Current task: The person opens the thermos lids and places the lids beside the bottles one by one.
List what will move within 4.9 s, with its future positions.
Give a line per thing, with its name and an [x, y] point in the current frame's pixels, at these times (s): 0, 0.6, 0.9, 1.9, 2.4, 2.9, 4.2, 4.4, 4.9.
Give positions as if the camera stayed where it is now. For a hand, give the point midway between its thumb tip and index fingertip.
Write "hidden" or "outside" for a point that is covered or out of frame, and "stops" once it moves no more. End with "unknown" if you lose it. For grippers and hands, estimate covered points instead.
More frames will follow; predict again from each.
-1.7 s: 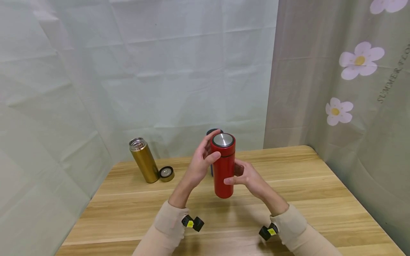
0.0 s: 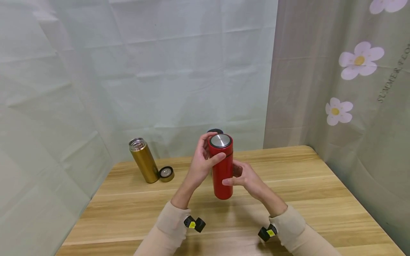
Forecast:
red thermos lid: [220, 144] [221, 144] [221, 144] [221, 144] [222, 143] [221, 142] [213, 138] [212, 137] [205, 134]
left hand: [214, 142] [214, 142] [214, 142] [214, 142] [213, 140] [212, 140] [204, 136] [203, 135] [195, 133]

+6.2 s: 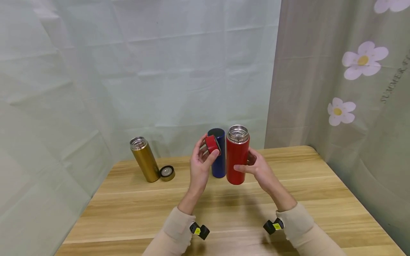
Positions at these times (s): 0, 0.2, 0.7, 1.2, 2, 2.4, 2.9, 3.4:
red thermos bottle: [237, 157] [238, 156] [244, 151] [250, 150] [265, 145] [271, 143] [279, 143] [283, 145]
red thermos lid: [213, 144] [214, 146] [219, 149] [226, 153] [240, 157] [245, 158] [250, 159] [254, 162]
left hand: [204, 143] [205, 144] [212, 148] [219, 153] [236, 157] [239, 159] [246, 159] [250, 162]
right hand: [229, 157] [231, 156] [236, 151] [242, 150] [256, 145] [264, 143] [273, 143] [275, 144]

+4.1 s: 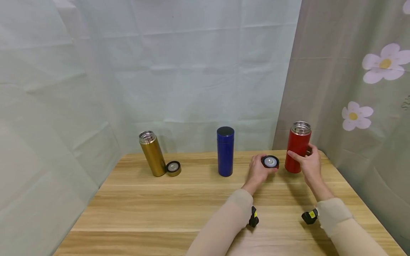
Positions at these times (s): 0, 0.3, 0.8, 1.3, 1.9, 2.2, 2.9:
right hand: [292, 146] [293, 148] [293, 151] [293, 152] [298, 147] [303, 144] [292, 145]

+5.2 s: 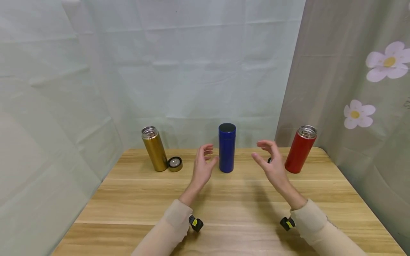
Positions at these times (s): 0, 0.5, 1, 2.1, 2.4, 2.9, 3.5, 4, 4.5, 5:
blue thermos bottle: [227, 151] [227, 151] [227, 151] [227, 152] [227, 152] [226, 152] [226, 153] [228, 158] [231, 163] [229, 165]
blue thermos lid: [227, 129] [227, 129] [227, 129] [227, 129] [227, 129] [227, 130] [227, 129] [230, 134] [233, 139] [231, 142]
left hand: [209, 151] [210, 149] [214, 148] [219, 144] [220, 144] [221, 144] [220, 144] [223, 151] [226, 154] [226, 157]
right hand: [249, 148] [243, 147] [239, 143] [237, 139] [237, 139] [236, 137] [237, 136] [235, 136] [233, 138] [226, 141]

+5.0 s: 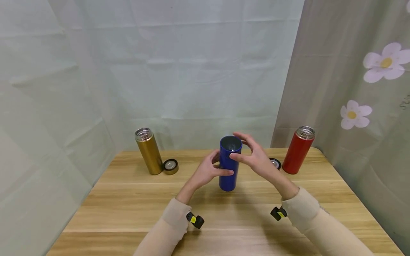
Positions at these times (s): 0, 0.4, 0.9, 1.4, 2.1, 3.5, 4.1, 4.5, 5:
left hand: [224, 159] [225, 160] [226, 162] [227, 167] [228, 164] [227, 162] [228, 167] [227, 162] [228, 167]

